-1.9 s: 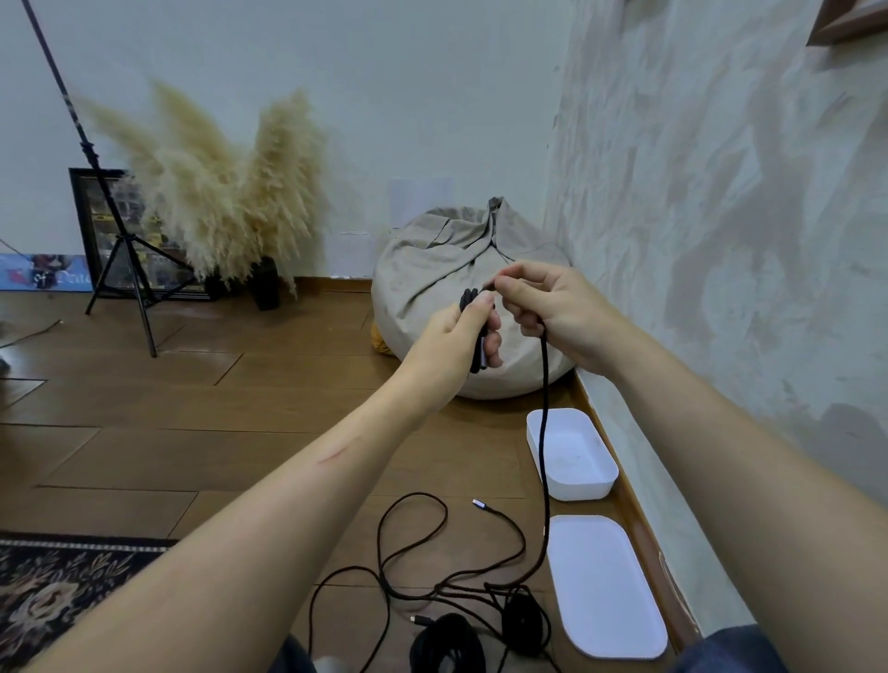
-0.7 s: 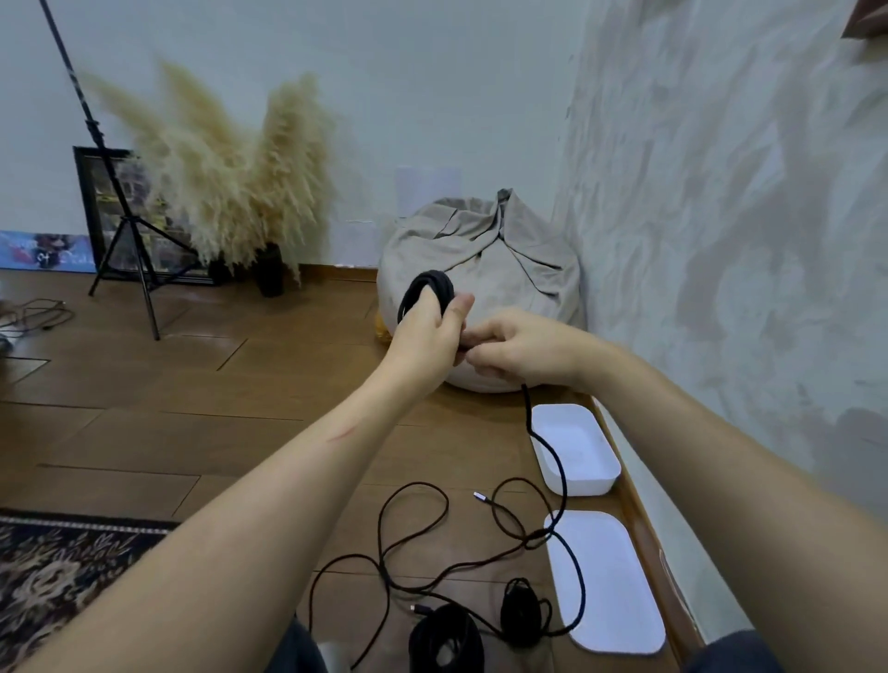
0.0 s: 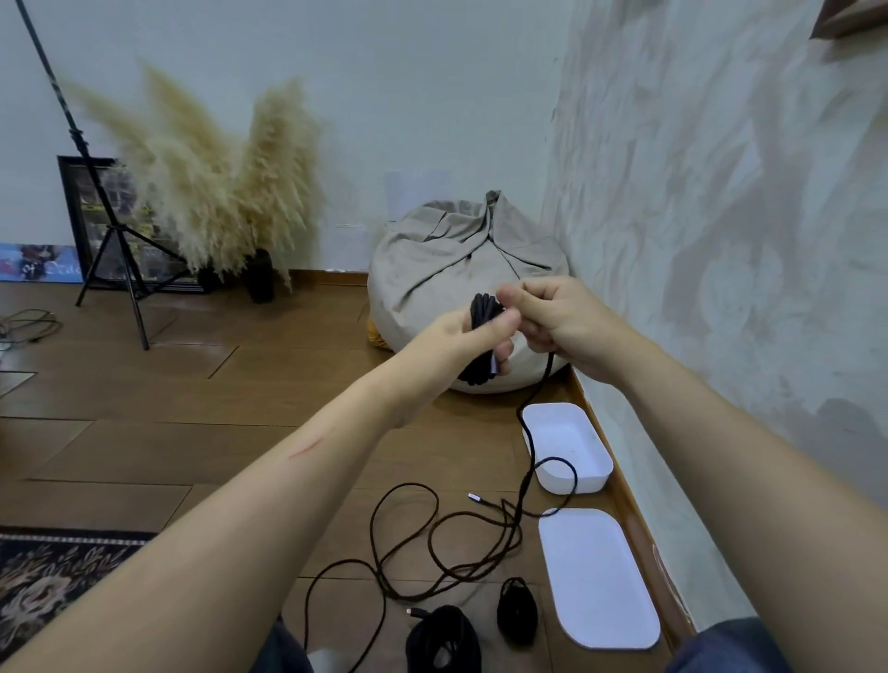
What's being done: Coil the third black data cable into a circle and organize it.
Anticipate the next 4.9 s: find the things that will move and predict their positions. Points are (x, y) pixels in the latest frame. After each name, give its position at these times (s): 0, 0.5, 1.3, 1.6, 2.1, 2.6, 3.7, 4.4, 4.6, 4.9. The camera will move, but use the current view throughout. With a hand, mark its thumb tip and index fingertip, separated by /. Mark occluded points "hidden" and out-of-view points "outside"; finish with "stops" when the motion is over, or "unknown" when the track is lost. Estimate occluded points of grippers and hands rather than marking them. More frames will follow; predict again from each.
black data cable: (481, 340) (479, 334) (491, 347) (491, 350) (494, 350) (502, 353) (420, 296) (475, 347) (475, 349) (487, 352)
left hand: (518, 310)/(513, 338) (512, 315)/(522, 332) (514, 305)/(518, 339) (520, 309)/(524, 341) (509, 308)/(525, 339) (529, 320)/(532, 346) (446, 297)/(440, 322) (503, 315)/(504, 338) (495, 305)/(500, 335) (509, 303)/(515, 342)
right hand: (493, 284)/(517, 320) (483, 281)/(499, 310) (496, 276)/(501, 292) (494, 282)/(504, 295) (514, 268)/(529, 289) (504, 269)/(517, 288) (457, 334)/(450, 353) (492, 298)/(490, 308) (503, 296)/(494, 306) (504, 292)/(505, 300)

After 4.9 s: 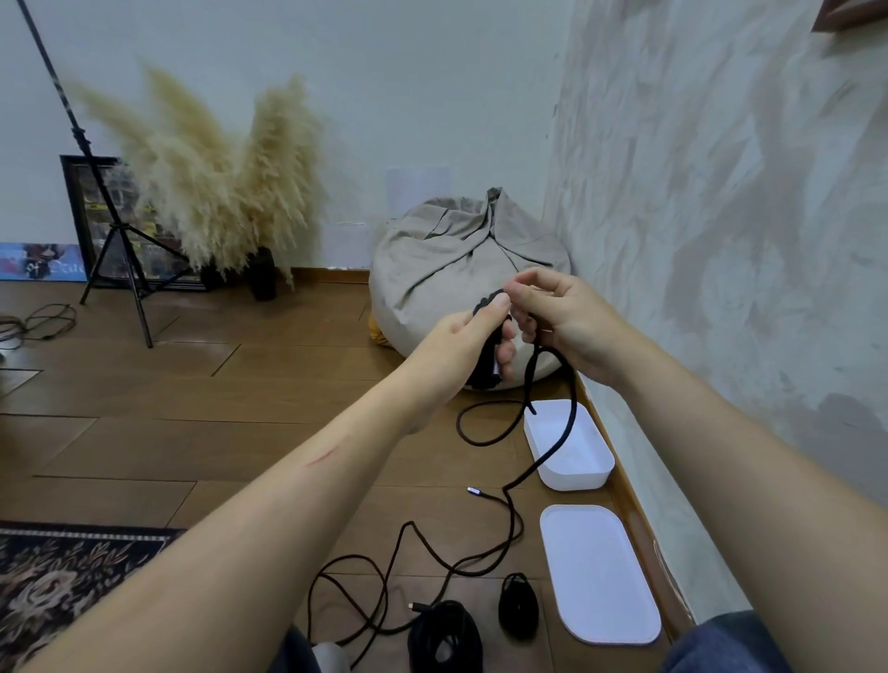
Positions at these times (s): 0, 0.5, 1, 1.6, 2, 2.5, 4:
black data cable: (487, 347) (475, 342) (469, 321) (411, 261) (396, 312) (454, 338) (430, 338)
left hand: (508, 298)/(514, 337) (498, 291)/(516, 324) (495, 281)/(499, 311) (444, 254)/(442, 292) (431, 311)/(411, 338) (473, 308)/(480, 354) (438, 301)/(446, 325)
right hand: (503, 287)/(504, 296) (501, 283)/(499, 296) (484, 298)/(467, 313) (420, 385)/(415, 392) (432, 370)/(437, 384) (479, 319)/(474, 320) (494, 371)/(499, 359)

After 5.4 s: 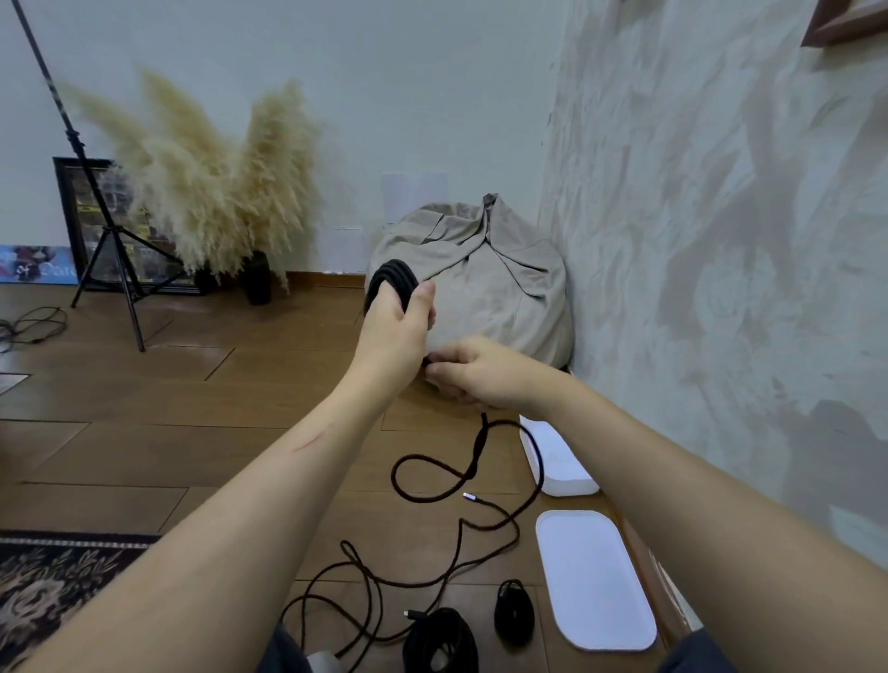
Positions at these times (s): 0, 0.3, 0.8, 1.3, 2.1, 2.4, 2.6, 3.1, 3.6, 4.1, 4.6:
black data cable: (397, 282) (420, 308) (445, 357) (458, 353) (433, 337) (432, 325) (434, 329) (430, 323) (433, 311) (431, 315) (431, 320)
left hand: (425, 279)/(425, 309) (446, 312)/(434, 332) (466, 364)/(444, 385) (482, 358)/(469, 393) (457, 341)/(428, 363) (461, 328)/(434, 352) (460, 331)/(435, 356) (457, 322)/(430, 350) (462, 312)/(440, 339) (459, 315)/(434, 347) (458, 319)/(439, 353)
right hand: (431, 368)/(420, 382) (461, 365)/(454, 378) (479, 392)/(475, 403) (479, 346)/(487, 352) (489, 339)/(484, 342) (467, 332)/(489, 345) (485, 334)/(483, 333) (503, 329)/(493, 329) (489, 335)/(475, 328) (491, 346)/(473, 344) (496, 311)/(487, 318)

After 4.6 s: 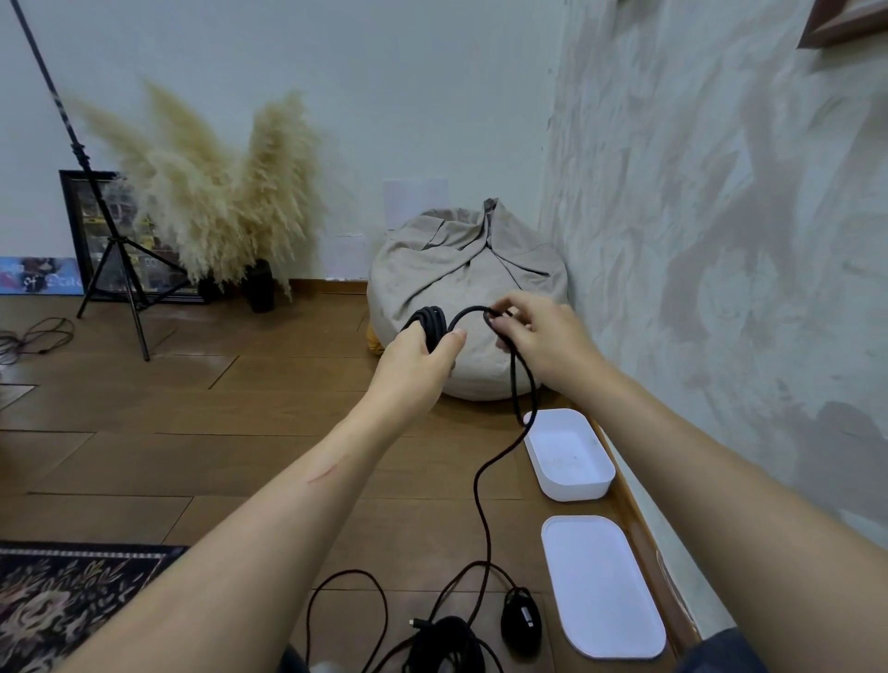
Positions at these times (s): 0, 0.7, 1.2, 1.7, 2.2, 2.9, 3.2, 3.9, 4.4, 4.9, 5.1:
black data cable: (431, 326) (431, 323) (422, 327) (421, 331) (394, 323) (436, 338) (448, 346) (449, 319) (403, 300) (402, 312) (416, 329)
left hand: (459, 324)/(440, 359) (455, 321)/(452, 362) (447, 323)/(445, 360) (441, 331)/(435, 370) (415, 319)/(407, 354) (460, 337)/(447, 379) (470, 334)/(472, 371) (469, 281)/(467, 301) (440, 303)/(427, 313) (434, 315)/(420, 328) (444, 331)/(421, 357)
right hand: (496, 316)/(488, 324) (478, 338)/(483, 357) (484, 369)/(476, 365) (494, 363)/(505, 353) (511, 348)/(486, 328) (482, 331)/(479, 333) (482, 319)/(481, 327) (455, 363)/(448, 365) (421, 395)/(416, 396) (447, 373)/(428, 366) (456, 372)/(437, 369)

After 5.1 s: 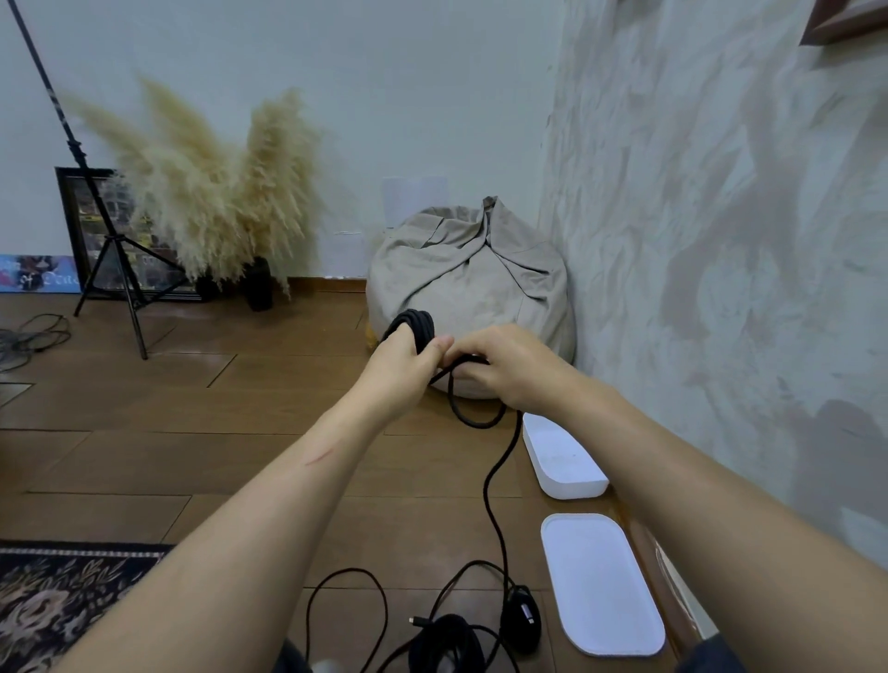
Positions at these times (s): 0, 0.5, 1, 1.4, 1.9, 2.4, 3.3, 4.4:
black data cable: (416, 327) (433, 344) (422, 330) (394, 327) (413, 336) (428, 350) (430, 331) (405, 339)
left hand: (445, 330)/(421, 355) (468, 377)/(453, 365) (451, 355)/(437, 352) (425, 351)/(410, 346) (443, 361)/(419, 357) (456, 383)/(441, 374) (459, 355)/(441, 343) (434, 352)/(408, 360)
right hand: (456, 370)/(438, 368) (462, 371)/(461, 352) (467, 340)/(458, 343) (504, 357)/(493, 362) (454, 369)/(463, 372) (459, 384)/(456, 361) (458, 371)/(468, 369) (510, 361)/(498, 360)

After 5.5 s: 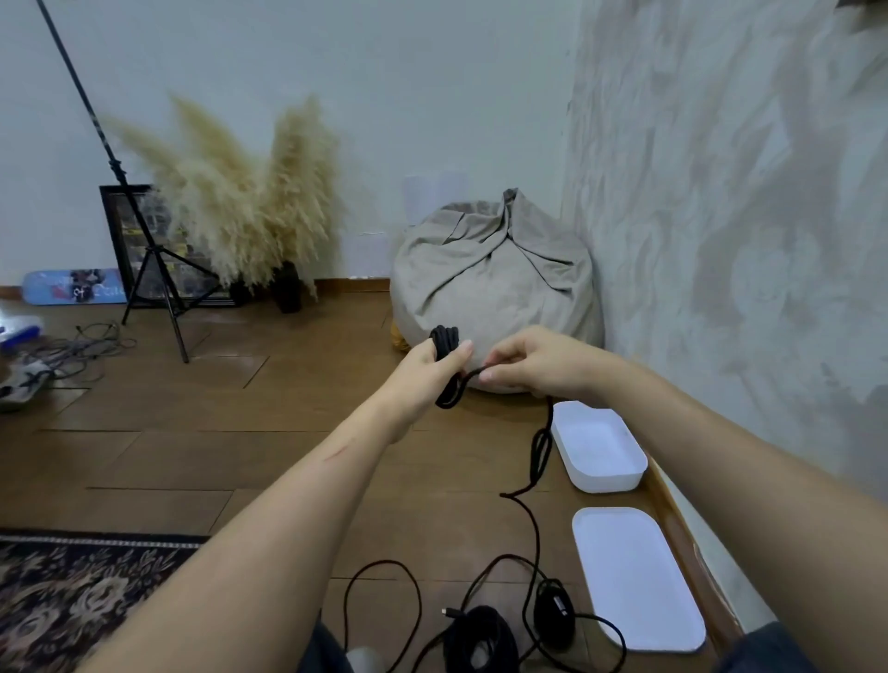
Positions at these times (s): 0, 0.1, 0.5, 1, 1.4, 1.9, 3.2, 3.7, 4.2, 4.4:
black data cable: (448, 364) (456, 367) (488, 379) (490, 371) (491, 339) (450, 307) (438, 335) (461, 364) (455, 367) (451, 371)
left hand: (471, 341)/(472, 362) (476, 334)/(483, 361) (501, 319)/(516, 365) (521, 332)/(522, 364) (506, 306)/(517, 319) (460, 271)/(462, 285) (468, 333)/(447, 359) (497, 396)/(474, 389) (487, 391)/(450, 388) (479, 401)/(443, 391)
right hand: (477, 374)/(477, 383) (479, 362)/(475, 369) (497, 336)/(514, 332) (520, 320)/(525, 324) (518, 298)/(505, 307) (455, 366)/(448, 388) (484, 357)/(471, 366) (491, 362)/(489, 381) (483, 368)/(482, 349) (495, 372)/(489, 365)

